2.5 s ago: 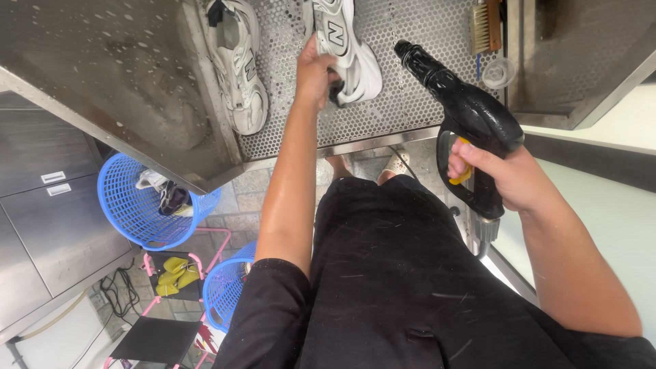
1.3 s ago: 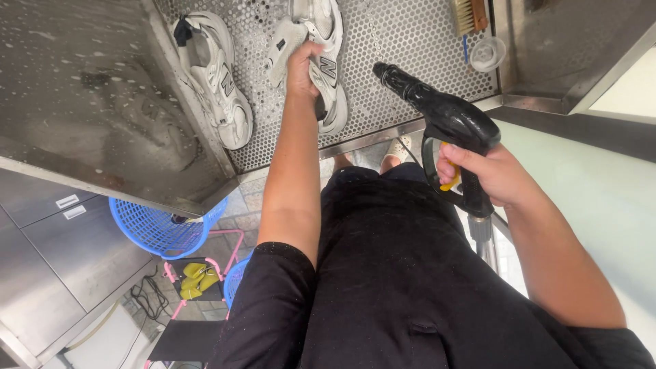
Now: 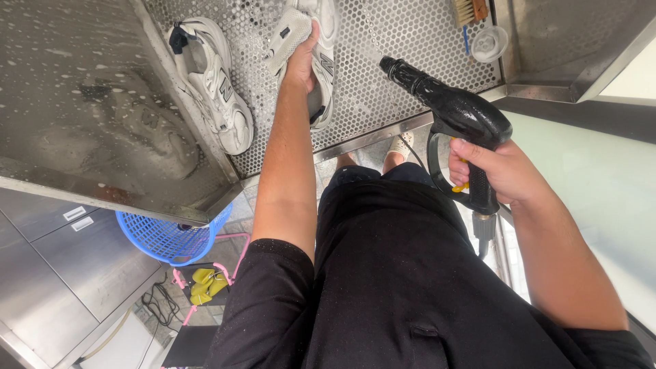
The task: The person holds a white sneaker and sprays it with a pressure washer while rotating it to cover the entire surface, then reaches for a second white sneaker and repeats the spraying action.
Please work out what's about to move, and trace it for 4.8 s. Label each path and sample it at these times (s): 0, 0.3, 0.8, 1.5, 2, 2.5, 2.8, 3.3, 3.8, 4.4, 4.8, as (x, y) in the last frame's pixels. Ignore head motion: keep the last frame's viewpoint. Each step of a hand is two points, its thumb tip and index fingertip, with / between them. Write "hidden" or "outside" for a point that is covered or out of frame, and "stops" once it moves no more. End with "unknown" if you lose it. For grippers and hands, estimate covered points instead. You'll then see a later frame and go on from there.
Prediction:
white New Balance sneaker: (316, 56) (316, 55) (315, 54) (316, 56) (317, 54) (317, 54) (318, 55) (316, 52) (301, 61) (288, 38) (298, 35)
black pressure washer gun: (466, 119) (464, 117) (466, 117) (477, 114) (477, 113) (467, 121) (470, 122) (466, 122) (458, 124) (432, 105) (426, 95)
left hand: (313, 24)/(320, 28) (314, 23)/(320, 28) (314, 23)/(318, 30) (314, 25)/(317, 30) (317, 25)/(313, 30) (317, 22)/(313, 28) (317, 23)/(311, 28) (330, 51)/(331, 42) (300, 31)/(308, 29) (306, 8)/(312, 15) (305, 3)/(321, 4)
right hand: (453, 143)/(457, 148) (451, 141)/(456, 145) (452, 140)/(456, 143) (459, 138)/(462, 143) (460, 139)/(461, 142) (451, 147)/(454, 146) (455, 146)/(457, 145) (451, 157)/(450, 151) (446, 154)/(446, 152) (413, 139)/(415, 141) (407, 126)/(410, 128)

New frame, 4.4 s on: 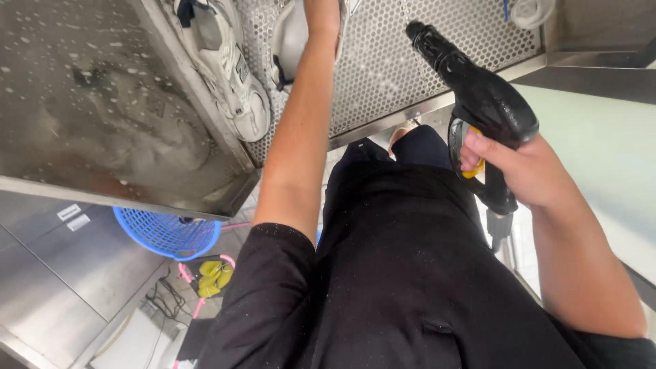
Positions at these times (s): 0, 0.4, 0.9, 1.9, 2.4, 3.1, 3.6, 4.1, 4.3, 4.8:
white New Balance sneaker: (305, 23) (318, 19) (324, 19) (326, 20) (326, 19) (324, 21) (325, 20) (326, 19) (331, 24) (333, 16)
black pressure washer gun: (492, 106) (487, 95) (483, 96) (486, 93) (484, 94) (481, 94) (481, 95) (492, 93) (487, 90) (509, 80)
left hand: outside outside outside outside outside outside outside outside outside (344, 57)/(335, 44)
right hand: (468, 143)/(470, 145) (463, 129)/(464, 131) (459, 126)/(465, 131) (461, 126)/(465, 130) (458, 126)/(466, 132) (455, 128)/(464, 135) (456, 127)/(466, 134) (463, 121)/(469, 126) (463, 116)/(466, 119) (488, 111)/(490, 110)

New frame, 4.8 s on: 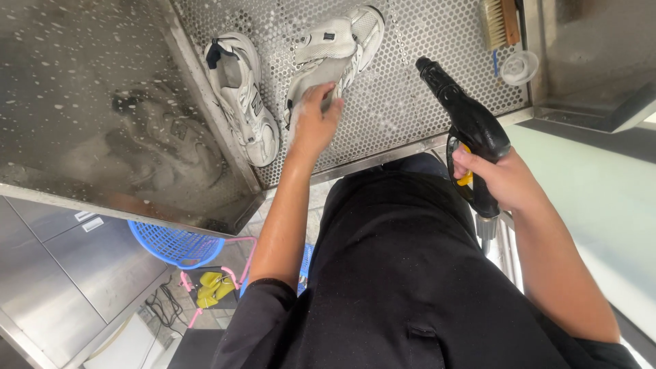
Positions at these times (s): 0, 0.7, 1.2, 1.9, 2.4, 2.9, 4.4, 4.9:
white New Balance sneaker: (330, 64) (346, 59) (355, 69) (349, 49) (345, 62) (326, 50) (326, 43) (326, 40)
black pressure washer gun: (477, 129) (497, 105) (498, 102) (497, 111) (499, 110) (497, 111) (489, 124) (489, 121)
left hand: (339, 98)/(331, 86) (339, 70)/(324, 48) (315, 80)/(334, 80) (301, 68)/(318, 49) (300, 52)/(338, 35) (339, 53)/(337, 43) (341, 50)/(342, 52) (342, 53)/(342, 54)
right hand: (458, 154)/(461, 153) (480, 134)/(486, 137) (481, 132)/(486, 134) (480, 139)/(486, 141) (482, 139)/(487, 141) (483, 144)/(488, 143) (474, 156)/(484, 164) (472, 154)/(483, 159)

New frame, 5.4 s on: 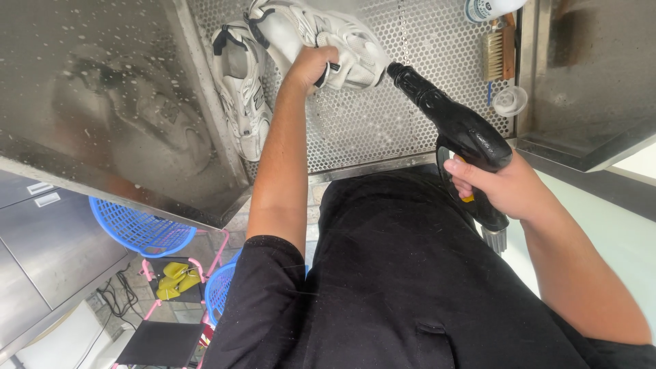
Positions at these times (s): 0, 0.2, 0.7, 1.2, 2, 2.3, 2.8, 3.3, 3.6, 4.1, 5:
white New Balance sneaker: (322, 43) (321, 42) (321, 43) (319, 46) (329, 51) (337, 60) (334, 60) (337, 57) stops
black pressure washer gun: (469, 135) (468, 137) (465, 140) (472, 132) (470, 142) (478, 147) (471, 149) (467, 153) (469, 151) (476, 147) (467, 149)
left hand: (337, 57)/(337, 59) (337, 57)/(337, 57) (337, 55)/(338, 58) (334, 64)/(334, 65) (355, 54)/(340, 38) (351, 70)/(354, 59) (339, 55)/(340, 52) (340, 55)/(341, 53) (341, 57)/(339, 52) (341, 58)/(341, 55) (336, 50)/(346, 50)
right hand: (449, 166)/(460, 172) (447, 166)/(459, 173) (446, 167)/(456, 174) (454, 164)/(457, 163) (455, 171)/(457, 174) (461, 177)/(463, 180) (454, 180)/(461, 186) (449, 180)/(458, 185) (451, 178)/(460, 184) (454, 174)/(462, 179) (449, 174)/(460, 182)

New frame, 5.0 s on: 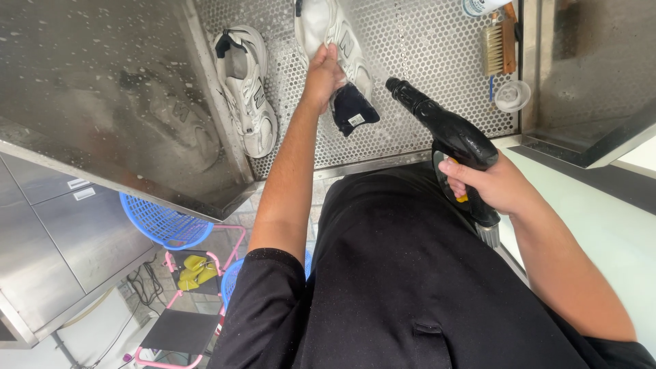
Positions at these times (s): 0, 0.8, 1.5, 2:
white New Balance sneaker: (335, 53) (333, 47) (351, 52) (354, 54)
black pressure washer gun: (460, 140) (473, 140) (469, 154) (456, 167)
left hand: (334, 47)/(344, 46) (357, 133)/(362, 86) (351, 62)/(358, 61) (330, 44)/(351, 44)
right hand: (442, 165)/(454, 173) (452, 169)/(459, 166) (448, 185)/(455, 182) (435, 196)/(445, 197)

